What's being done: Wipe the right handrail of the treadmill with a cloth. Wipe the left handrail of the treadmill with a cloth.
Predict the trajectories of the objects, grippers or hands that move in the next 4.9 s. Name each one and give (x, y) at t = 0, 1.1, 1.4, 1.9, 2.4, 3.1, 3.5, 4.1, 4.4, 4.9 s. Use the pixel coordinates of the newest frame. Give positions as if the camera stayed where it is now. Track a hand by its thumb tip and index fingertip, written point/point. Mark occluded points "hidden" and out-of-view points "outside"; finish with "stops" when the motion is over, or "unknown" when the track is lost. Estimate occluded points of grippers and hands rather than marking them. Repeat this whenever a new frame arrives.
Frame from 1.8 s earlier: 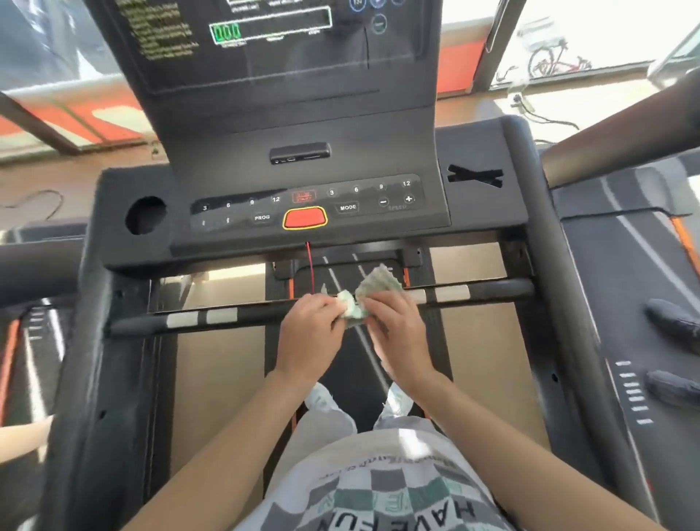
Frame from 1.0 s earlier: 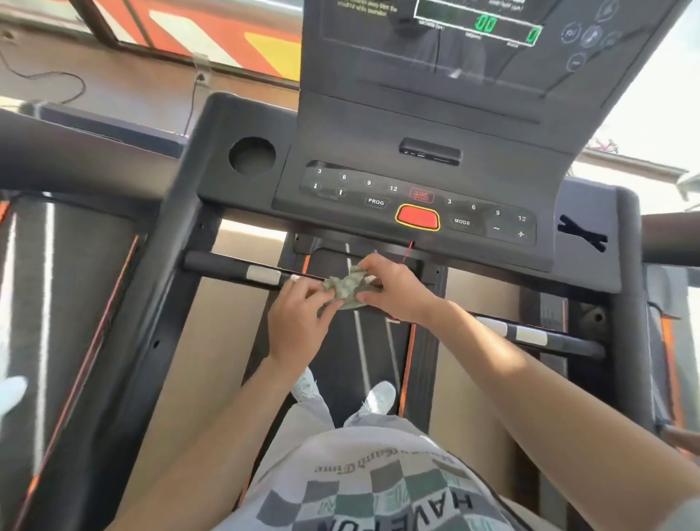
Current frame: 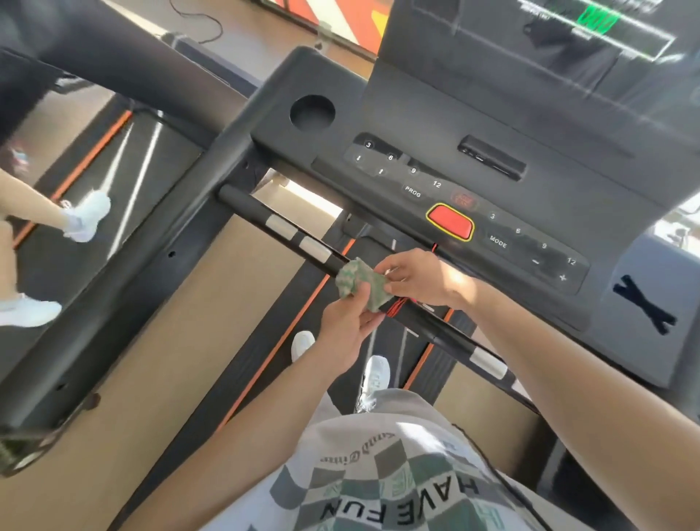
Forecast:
green cleaning cloth: (363, 282) (250, 211) (240, 204) (279, 231) (278, 230) (260, 109) (274, 86) (319, 74) (311, 99) (292, 92)
left hand: (366, 284)/(372, 283) (246, 209)/(250, 208) (224, 196)/(235, 203) (267, 228)/(274, 234) (259, 199)/(254, 222) (253, 64)/(255, 66) (243, 130)/(232, 107) (246, 138)/(226, 115) stops
right hand: (389, 287)/(378, 275) (263, 209)/(250, 212) (244, 199)/(234, 190) (290, 234)/(284, 214) (300, 239)/(303, 232) (281, 86)/(295, 91) (253, 117)/(251, 83) (302, 105)/(319, 68) (281, 137)/(303, 129) (238, 129)/(269, 90)

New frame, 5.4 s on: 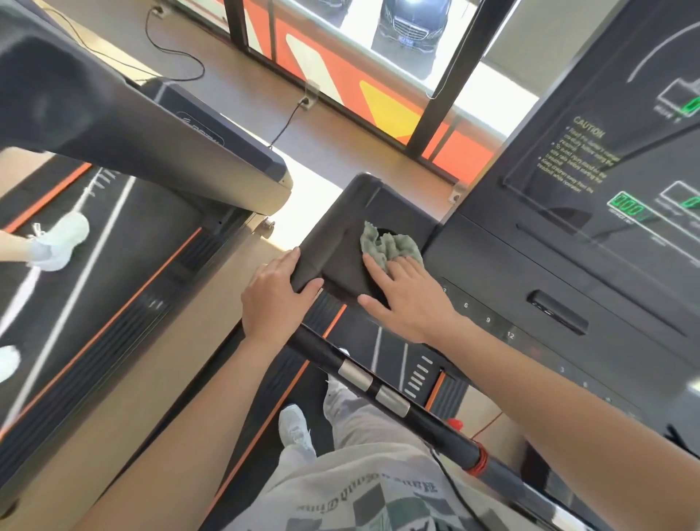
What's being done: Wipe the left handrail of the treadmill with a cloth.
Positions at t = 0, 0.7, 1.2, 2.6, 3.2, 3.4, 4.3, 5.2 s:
green cleaning cloth: (390, 249) (357, 217) (343, 269) (307, 288) (243, 360) (229, 375) outside outside
left hand: (320, 277)/(295, 247) (319, 276)/(296, 250) (294, 275)/(301, 251) (287, 313)/(270, 277) (236, 386)/(204, 348) (229, 408)/(186, 374) outside outside
right hand: (364, 293)/(369, 253) (319, 255)/(321, 218) (361, 314)/(340, 305) (288, 313)/(269, 274) (254, 374)/(227, 336) (250, 394)/(215, 359) outside/(94, 516) outside

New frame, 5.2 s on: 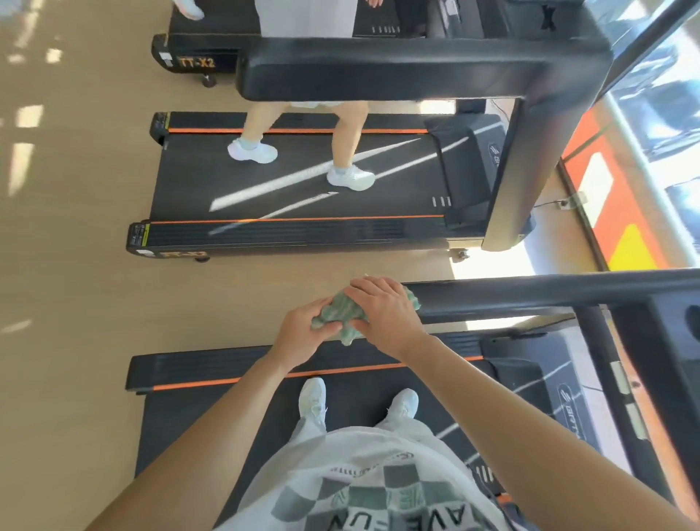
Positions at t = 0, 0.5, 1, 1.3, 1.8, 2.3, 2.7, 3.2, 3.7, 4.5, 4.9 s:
green cleaning cloth: (348, 312) (377, 306) (441, 302) (491, 297) (546, 299) (568, 304) (536, 305) (454, 314) (388, 318) (364, 290) (359, 292)
left hand: (337, 327)/(344, 308) (380, 296)/(378, 285) (448, 303)/(447, 272) (494, 307)/(500, 272) (538, 296)/(560, 285) (567, 302)/(588, 302) (526, 305)/(557, 301) (439, 316)/(460, 309) (375, 312)/(380, 311) (328, 282)/(336, 276) (350, 292)/(352, 292)
right hand: (354, 324)/(348, 295) (386, 306)/(388, 276) (454, 316)/(462, 282) (487, 325)/(509, 293) (539, 307)/(549, 301) (559, 310)/(574, 306) (517, 315)/(531, 311) (435, 321)/(446, 314) (375, 331)/(372, 327) (397, 297)/(389, 264) (374, 287)/(368, 276)

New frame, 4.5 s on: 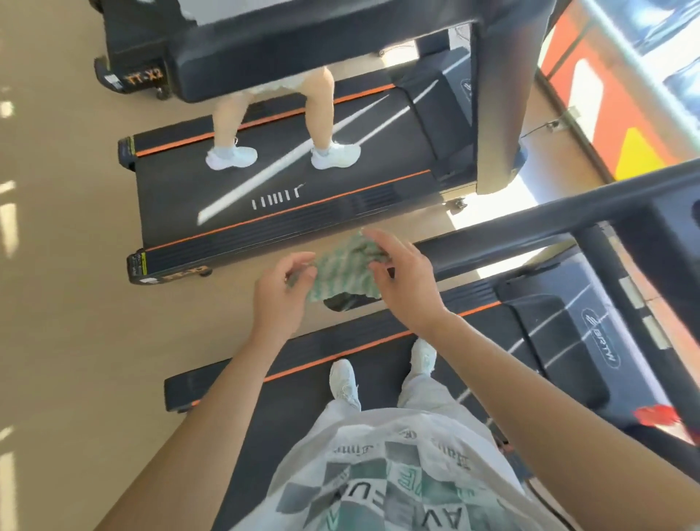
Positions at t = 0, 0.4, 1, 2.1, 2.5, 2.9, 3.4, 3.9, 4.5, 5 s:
green cleaning cloth: (346, 269) (345, 272) (386, 249) (458, 222) (537, 201) (599, 182) (621, 177) (550, 197) (476, 217) (400, 242)
left hand: (309, 270)/(315, 261) (336, 273)/(339, 272) (375, 251)/(378, 257) (437, 232)/(447, 231) (509, 207)/(525, 205) (570, 191)/(587, 187) (596, 184)/(603, 190) (547, 199)/(523, 213) (459, 227)/(453, 228) (370, 252)/(382, 248)
right hand: (380, 268)/(364, 236) (358, 263)/(351, 254) (398, 243)/(400, 251) (478, 221)/(472, 220) (559, 194)/(544, 200) (622, 172)/(607, 179) (647, 164)/(637, 175) (577, 189)/(583, 190) (497, 210)/(501, 214) (424, 238)/(421, 241)

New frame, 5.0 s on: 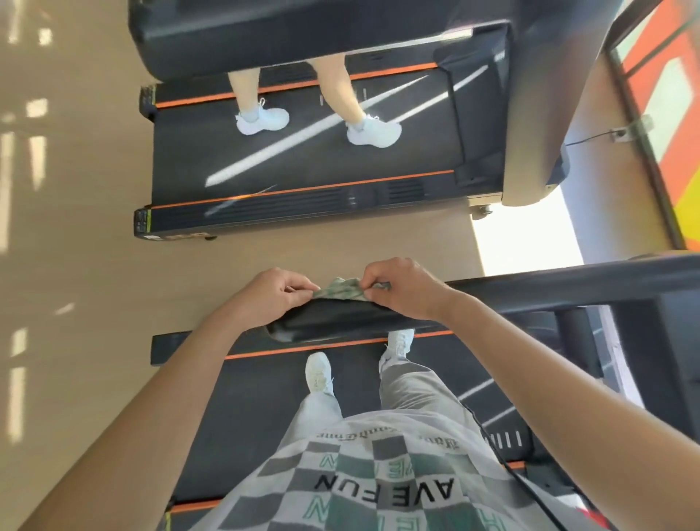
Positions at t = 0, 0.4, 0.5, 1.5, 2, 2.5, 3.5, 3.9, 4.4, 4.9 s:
green cleaning cloth: (343, 290) (286, 308) (282, 315) (303, 354) (386, 344) (480, 327) (440, 292) (358, 300) (359, 286) (356, 321)
left hand: (311, 292)/(322, 292) (261, 319)/(266, 320) (261, 331)/(259, 336) (281, 332)/(281, 306) (343, 336)/(335, 300) (348, 332)/(335, 299) (351, 333)/(334, 301) (324, 338)/(312, 309) (311, 341)/(303, 323) (299, 345)/(308, 337)
right hand: (369, 292)/(365, 294) (307, 314)/(302, 309) (303, 323)/(295, 314) (336, 339)/(300, 332) (407, 341)/(385, 324) (485, 333)/(497, 316) (433, 322)/(433, 301) (372, 338)/(354, 320) (359, 318)/(348, 296) (371, 356)/(351, 340)

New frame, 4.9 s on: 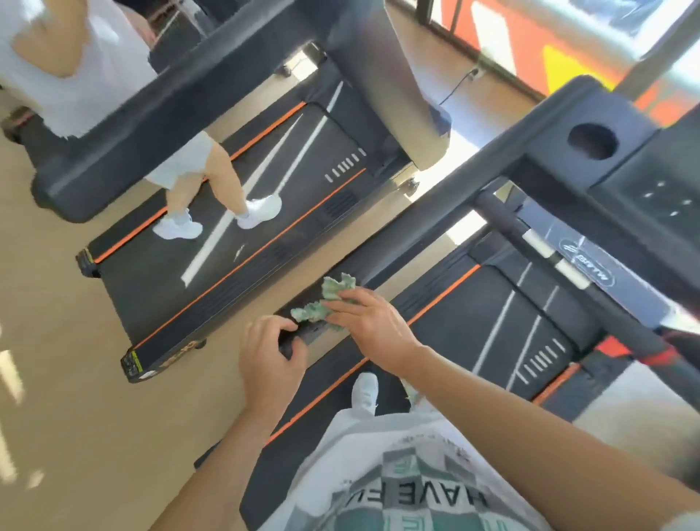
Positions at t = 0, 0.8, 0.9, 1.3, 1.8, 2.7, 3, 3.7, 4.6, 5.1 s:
green cleaning cloth: (325, 299) (568, 267) (576, 275) (545, 247) (615, 333) outside outside outside outside outside
left hand: (292, 344)/(293, 331) (397, 267)/(417, 234) (396, 268)/(417, 235) (395, 268)/(417, 238) (441, 295)/(447, 259) (632, 372)/(679, 343) (624, 377)/(677, 343) (618, 374)/(681, 343) outside outside
right hand: (352, 318)/(330, 316) (578, 299)/(573, 271) (585, 309)/(583, 281) (559, 279)/(552, 245) (614, 373)/(603, 359) outside (674, 426)/(699, 392) outside outside outside

